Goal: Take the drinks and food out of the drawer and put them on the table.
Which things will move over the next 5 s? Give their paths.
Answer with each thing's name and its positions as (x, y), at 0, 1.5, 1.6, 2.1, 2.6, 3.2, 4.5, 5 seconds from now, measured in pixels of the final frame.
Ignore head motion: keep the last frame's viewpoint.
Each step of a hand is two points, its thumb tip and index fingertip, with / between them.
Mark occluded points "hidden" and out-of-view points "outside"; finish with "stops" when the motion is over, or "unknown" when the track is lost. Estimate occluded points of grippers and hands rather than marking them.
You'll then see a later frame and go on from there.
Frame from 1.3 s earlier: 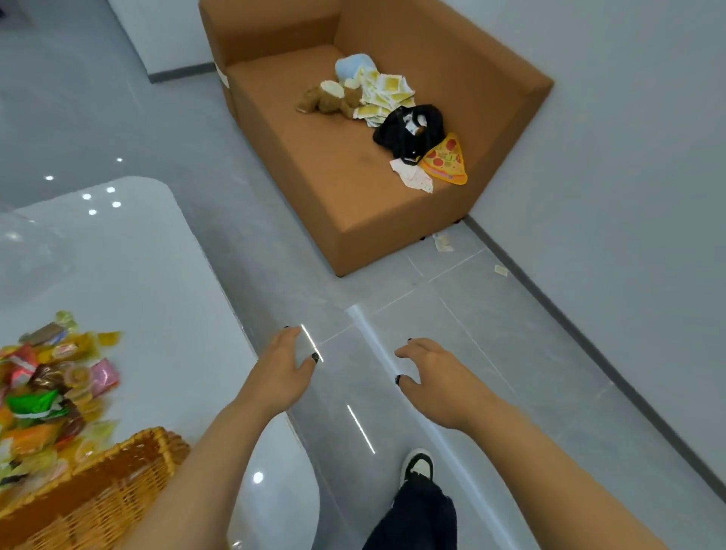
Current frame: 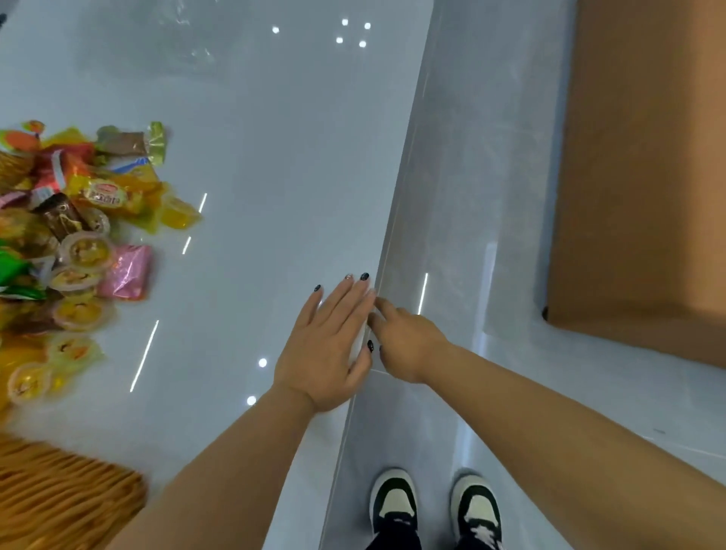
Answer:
large green-label tea bottle: hidden (418, 409) (415, 415) (421, 435) (281, 343) (89, 373) (90, 386) (90, 386)
slim green apple juice bottle: hidden (385, 375) (385, 375) (385, 375) (385, 375) (385, 375) (381, 397) (390, 404)
pair of blue coconut latte sachets: hidden (376, 352) (376, 352) (376, 352) hidden hidden (385, 332) (394, 356)
left hand: (367, 345)/(370, 292) (435, 444)/(398, 372) (432, 454)/(381, 377) (459, 459)/(398, 412) (337, 400)/(252, 331) (161, 406)/(99, 385) (400, 424)/(377, 415) (402, 431)/(371, 408)
right hand: (382, 347)/(364, 307) (478, 364)/(495, 316) (480, 366)/(496, 315) (466, 406)/(493, 360) (293, 379)/(288, 305) (103, 408)/(98, 342) (402, 372)/(397, 329) (410, 379)/(410, 364)

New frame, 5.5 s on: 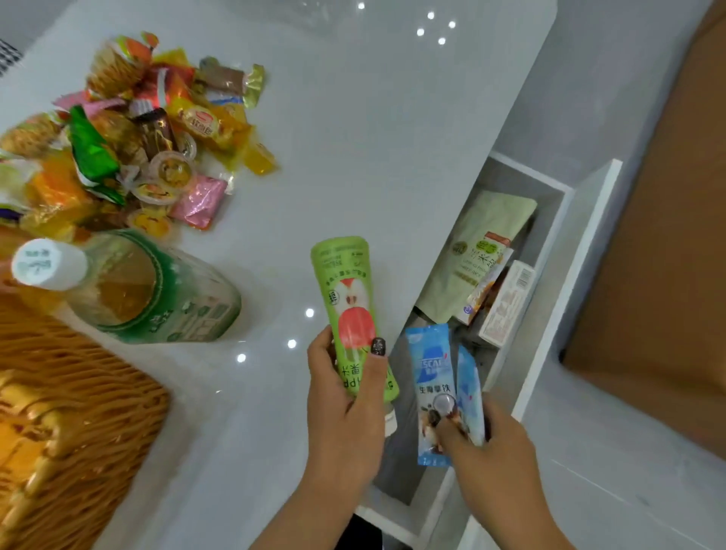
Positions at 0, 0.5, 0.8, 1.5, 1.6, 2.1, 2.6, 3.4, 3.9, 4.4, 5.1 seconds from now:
slim green apple juice bottle: (355, 323) (262, 307) (235, 295) (241, 173) (194, 182) (161, 220) (139, 234) stops
pair of blue coconut latte sachets: (445, 391) (246, 228) (254, 231) (268, 233) stops
pale green snack pouch: (476, 252) (476, 252) (476, 252) (476, 252) (476, 252) (476, 252) (476, 252) (479, 238) (451, 261) (468, 288) (252, 23)
pair of white biscuit boxes: (497, 297) (497, 297) (497, 297) (497, 297) (497, 297) (497, 297) (497, 297) (493, 282) (491, 288) (562, 308) (355, 189)
left hand: (378, 351)/(357, 324) (295, 341)/(248, 306) (270, 322)/(220, 298) (243, 307)/(215, 271) (262, 322)/(231, 285) (280, 348)/(267, 313) (302, 346)/(297, 309) (450, 310)/(453, 247) (429, 333)/(439, 283) (422, 341)/(439, 286) (293, 46)/(287, 56)
right hand: (437, 412)/(447, 410) (269, 207)/(276, 245) (272, 223)/(271, 215) (216, 219)/(224, 193) (172, 220)/(182, 191) (181, 256)/(172, 212) (392, 258)/(382, 227) (466, 307)/(490, 281) (457, 311)/(495, 282) (537, 340)/(590, 294) (326, 233)/(362, 156)

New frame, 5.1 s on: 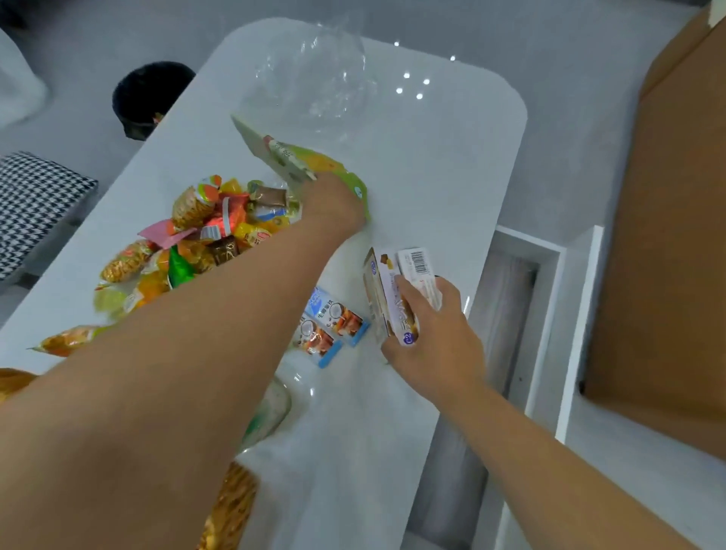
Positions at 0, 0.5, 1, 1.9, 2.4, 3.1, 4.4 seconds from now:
white table drawer: (510, 397) (510, 397) (510, 397) (493, 405) (489, 395) hidden hidden
pale green snack pouch: (301, 168) (317, 162) stops
pair of white biscuit boxes: (399, 293) (333, 284) (256, 259) (284, 265) stops
left hand: (342, 193)/(333, 194) (297, 182)/(323, 161) (222, 225)/(231, 220) (478, 364)/(447, 303) (476, 436)/(433, 364) (432, 444)/(411, 374) outside
right hand: (384, 333)/(404, 271) (338, 320)/(333, 259) (273, 282)/(279, 214) (541, 391)/(574, 383) (555, 381)/(548, 390) (483, 349)/(442, 367) outside

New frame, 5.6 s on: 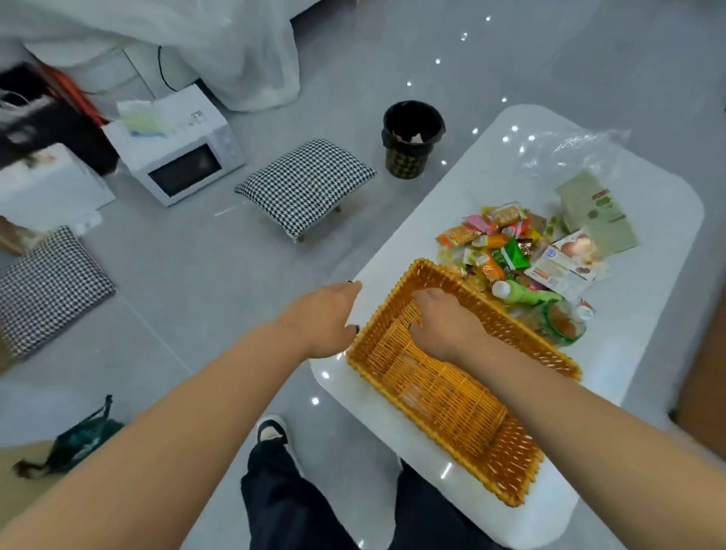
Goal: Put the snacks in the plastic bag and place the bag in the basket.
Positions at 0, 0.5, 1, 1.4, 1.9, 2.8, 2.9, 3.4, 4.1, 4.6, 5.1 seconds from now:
left hand: (360, 322)/(360, 276) (269, 242)/(284, 214) (295, 136)/(312, 120) (351, 95)/(378, 83) (460, 98)/(488, 95) (522, 170)/(546, 187) (511, 186)/(537, 201) (485, 227)/(502, 236) (466, 179)/(484, 182) (469, 168)/(492, 163) (519, 166)/(538, 140)
right hand: (415, 320)/(415, 293) (312, 255)/(332, 237) (341, 161)/(360, 159) (379, 133)/(404, 138) (452, 154)/(478, 163) (499, 188)/(522, 201) (486, 202)/(511, 214) (456, 228)/(475, 239) (442, 199)/(466, 210) (434, 190)/(454, 197) (461, 200)/(478, 203)

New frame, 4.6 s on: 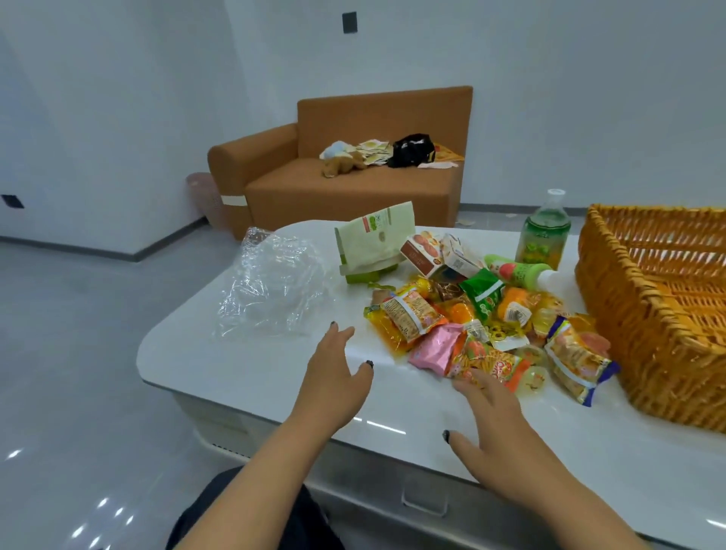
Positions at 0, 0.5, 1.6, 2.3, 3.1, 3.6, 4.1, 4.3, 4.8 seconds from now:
clear plastic bag with white lettering: (272, 284) (272, 284) (454, 265) (454, 328) (425, 323) (420, 330) (488, 406) (497, 382) (513, 433)
left hand: (369, 357)/(355, 318) (290, 329)/(251, 305) (384, 333)/(383, 331) (353, 345)/(357, 343) (323, 333)/(336, 311) (340, 338)/(353, 309) (380, 375)/(416, 339) (413, 404)/(423, 332) (416, 455)/(428, 379)
right hand: (441, 421)/(449, 367) (422, 373)/(420, 340) (574, 279)/(575, 249) (522, 316)/(515, 300) (476, 341)/(472, 320) (471, 369)/(460, 372) (437, 404)/(429, 351) (433, 411)/(438, 334) (432, 423)/(390, 421)

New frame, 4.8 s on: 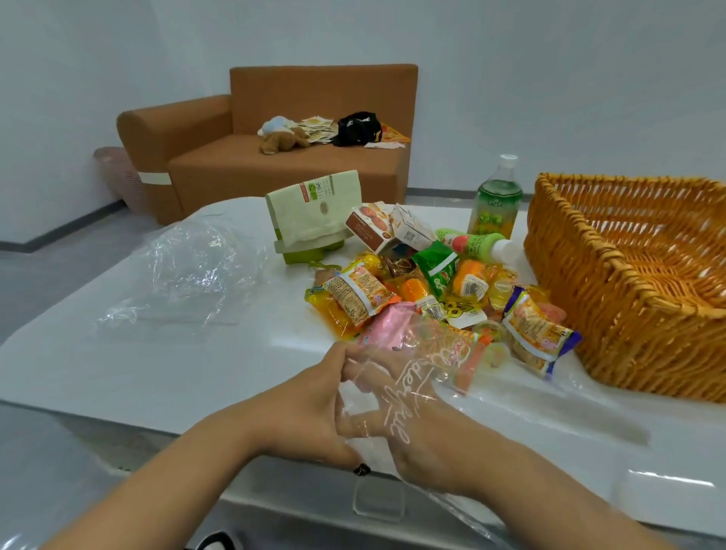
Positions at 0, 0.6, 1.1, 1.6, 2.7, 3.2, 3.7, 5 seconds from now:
clear plastic bag with white lettering: (476, 420) (413, 361) (455, 419) (365, 319) (445, 355) (468, 363) (457, 347) (374, 335)
orange snack packet: (451, 352) (451, 352) (451, 352) (451, 352) hidden (375, 391) (367, 373) (312, 382)
yellow snack packet with purple ends: (538, 331) (538, 331) (538, 331) (538, 331) (538, 331) (538, 331) (538, 331) (532, 348)
left hand: (367, 459)/(379, 366) (323, 403)/(310, 344) (362, 437)/(359, 365) (292, 363)/(277, 327) (340, 415)/(316, 352) (357, 350)/(374, 359) (358, 321)/(361, 335) (297, 327)/(308, 341)
right hand: (385, 418)/(333, 421) (428, 313)/(412, 317) (357, 408)/(318, 391) (461, 310)/(477, 270) unknown

